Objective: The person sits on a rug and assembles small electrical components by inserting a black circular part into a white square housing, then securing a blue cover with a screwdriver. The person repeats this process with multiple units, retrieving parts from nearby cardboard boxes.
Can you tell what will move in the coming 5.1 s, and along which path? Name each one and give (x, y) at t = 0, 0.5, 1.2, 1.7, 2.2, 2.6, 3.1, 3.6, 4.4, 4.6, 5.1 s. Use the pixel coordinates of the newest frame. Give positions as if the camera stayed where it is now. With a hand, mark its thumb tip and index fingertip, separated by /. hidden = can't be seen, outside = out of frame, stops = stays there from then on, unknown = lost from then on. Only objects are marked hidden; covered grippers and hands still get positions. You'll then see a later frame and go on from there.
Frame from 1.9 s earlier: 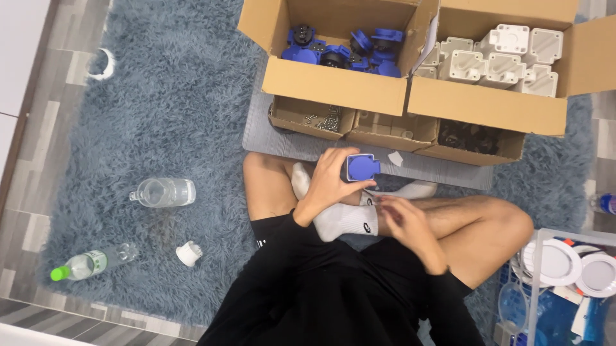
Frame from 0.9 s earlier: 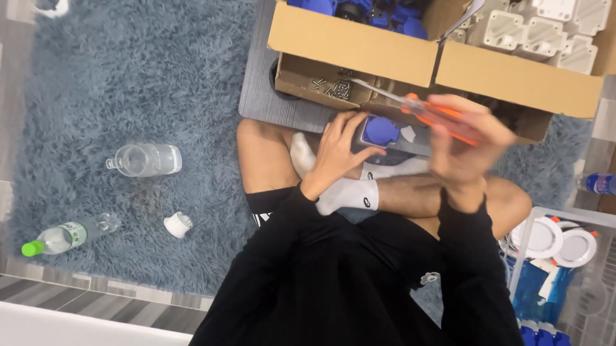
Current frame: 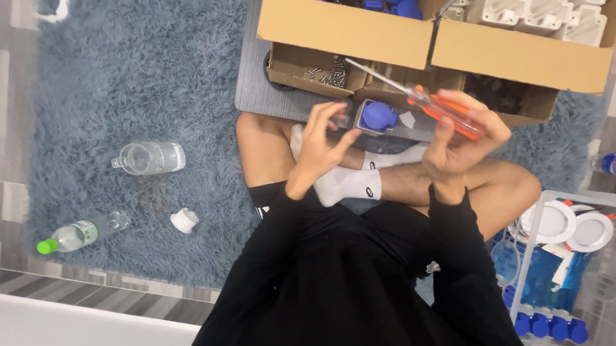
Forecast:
orange-handled screwdriver: (425, 100) (438, 161) (427, 170) (420, 168) (420, 169) (417, 170) (403, 173) (442, 159) (501, 83) (476, 76) (454, 78)
small metal screw: (346, 60) (347, 135) (335, 152) (332, 151) (330, 151) (330, 149) (327, 152) (354, 169) (424, 123) (415, 113) (412, 115)
left hand: (360, 130)/(346, 102) (343, 146)/(343, 129) (334, 156)/(334, 149) (331, 155)/(331, 148) (327, 152)/(329, 146) (324, 149)/(328, 144) (319, 150)/(323, 146) (346, 169)/(348, 166) (390, 133)/(384, 110) (391, 131)/(381, 103) (387, 129)/(380, 108)
right hand: (444, 117)/(469, 112) (475, 174)/(495, 168) (471, 178)/(480, 170) (464, 177)/(473, 170) (463, 177)/(473, 170) (455, 180)/(466, 174) (415, 185)/(439, 177) (447, 158)/(499, 132) (501, 69)/(579, 35) (486, 60)/(524, 45) (449, 70)/(486, 40)

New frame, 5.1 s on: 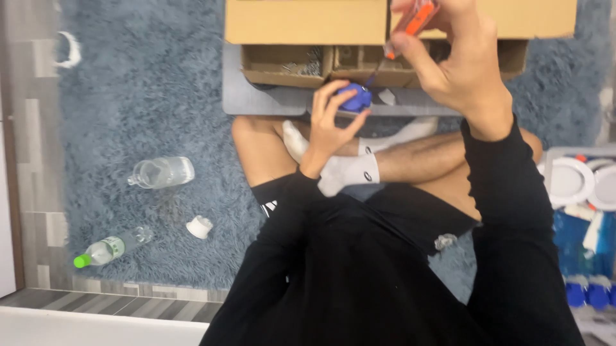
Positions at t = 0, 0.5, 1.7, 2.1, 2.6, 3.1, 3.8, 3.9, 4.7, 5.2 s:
orange-handled screwdriver: (398, 43) (390, 43) (393, 35) (395, 47) (391, 36) (396, 45) (386, 36) (387, 38) (392, 52) (394, 55)
right hand: (394, 37)/outside (377, 41)/outside (359, 22)/outside (418, 48)/outside (368, 26)/outside (419, 48)/outside (357, 28)/outside (353, 21)/outside (376, 40)/outside (404, 64)/outside

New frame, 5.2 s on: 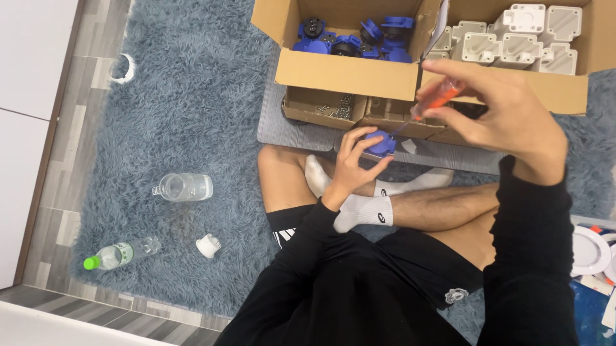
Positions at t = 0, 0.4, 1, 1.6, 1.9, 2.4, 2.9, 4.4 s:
orange-handled screwdriver: (424, 108) (416, 109) (428, 109) (377, 101) (378, 104) (385, 111) (380, 110) (433, 129)
left hand: (390, 158)/(381, 137) (390, 158)/(382, 137) (390, 158)/(382, 137) (394, 157)/(384, 138) (394, 157)/(383, 138) (393, 157)/(383, 138) (393, 156)/(382, 138) (346, 126)/(330, 103)
right hand: (431, 116)/(427, 63) (420, 120)/(416, 70) (429, 110)/(466, 63) (369, 109)/(386, 96) (368, 114)/(385, 99) (383, 115)/(404, 101) (378, 116)/(398, 101) (456, 136)/(491, 130)

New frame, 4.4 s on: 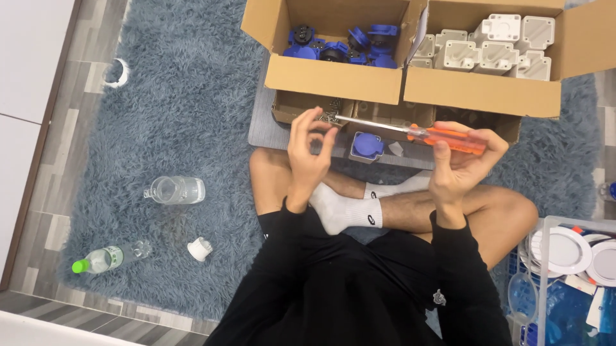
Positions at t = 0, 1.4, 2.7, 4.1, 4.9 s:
orange-handled screwdriver: (419, 134) (437, 155) (407, 126) (403, 125) (400, 128)
small metal screw: (331, 116) (365, 184) (368, 149) stops
left hand: (336, 130)/(320, 108) (368, 196)/(368, 179) (377, 158)/(369, 138) stops
right hand: (440, 140)/(472, 135) (450, 157)/(501, 119) (400, 125)/(436, 87) (375, 115)/(433, 74) (388, 122)/(413, 87)

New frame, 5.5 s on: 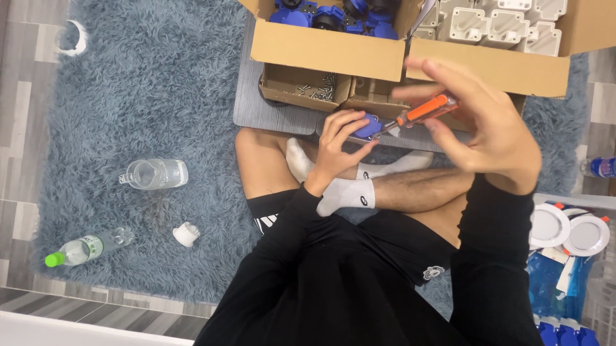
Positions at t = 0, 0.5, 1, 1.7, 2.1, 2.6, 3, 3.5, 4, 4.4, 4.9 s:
orange-handled screwdriver: (408, 117) (407, 112) (410, 117) (412, 111) (409, 121) (410, 117) (409, 120) (403, 122) (435, 105) (364, 93) (370, 94)
right hand: (427, 124)/(423, 65) (385, 101)/(424, 66) (429, 129)/(429, 57) (381, 98)/(430, 58) (425, 135)/(416, 75) (383, 108)/(412, 76) (422, 137)/(413, 74) (400, 135)/(412, 89) (465, 105)/(536, 69) (373, 104)/(397, 90) (380, 103)/(406, 93)

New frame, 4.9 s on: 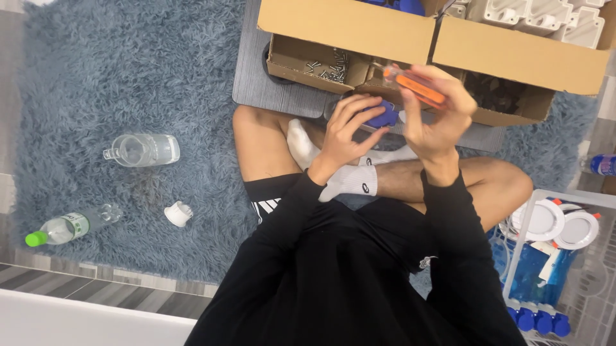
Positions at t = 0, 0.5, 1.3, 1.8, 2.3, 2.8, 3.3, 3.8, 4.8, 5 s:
orange-handled screwdriver: (395, 76) (451, 126) (430, 156) (428, 159) (427, 159) (405, 165) (368, 164) (329, 124) (386, 93) (388, 89)
small metal screw: hidden (364, 80) (346, 141) (344, 147) (342, 152) (336, 165) hidden hidden hidden hidden
left hand: (387, 128)/(384, 108) (373, 132)/(358, 104) (344, 149)/(346, 137) (339, 152)/(337, 143) (339, 158)/(336, 152) (359, 174)/(353, 152) (371, 171)/(371, 151) (346, 130)/(313, 87) (402, 118)/(397, 62) (409, 96)/(404, 71)
right hand: (404, 88)/(440, 79) (479, 145)/(514, 145) (462, 166)/(490, 157) (458, 167)/(488, 159) (454, 170)/(487, 158) (421, 167)/(454, 146) (367, 166)/(384, 137) (366, 129)/(393, 105) (366, 129)/(387, 108) (366, 130)/(388, 108)

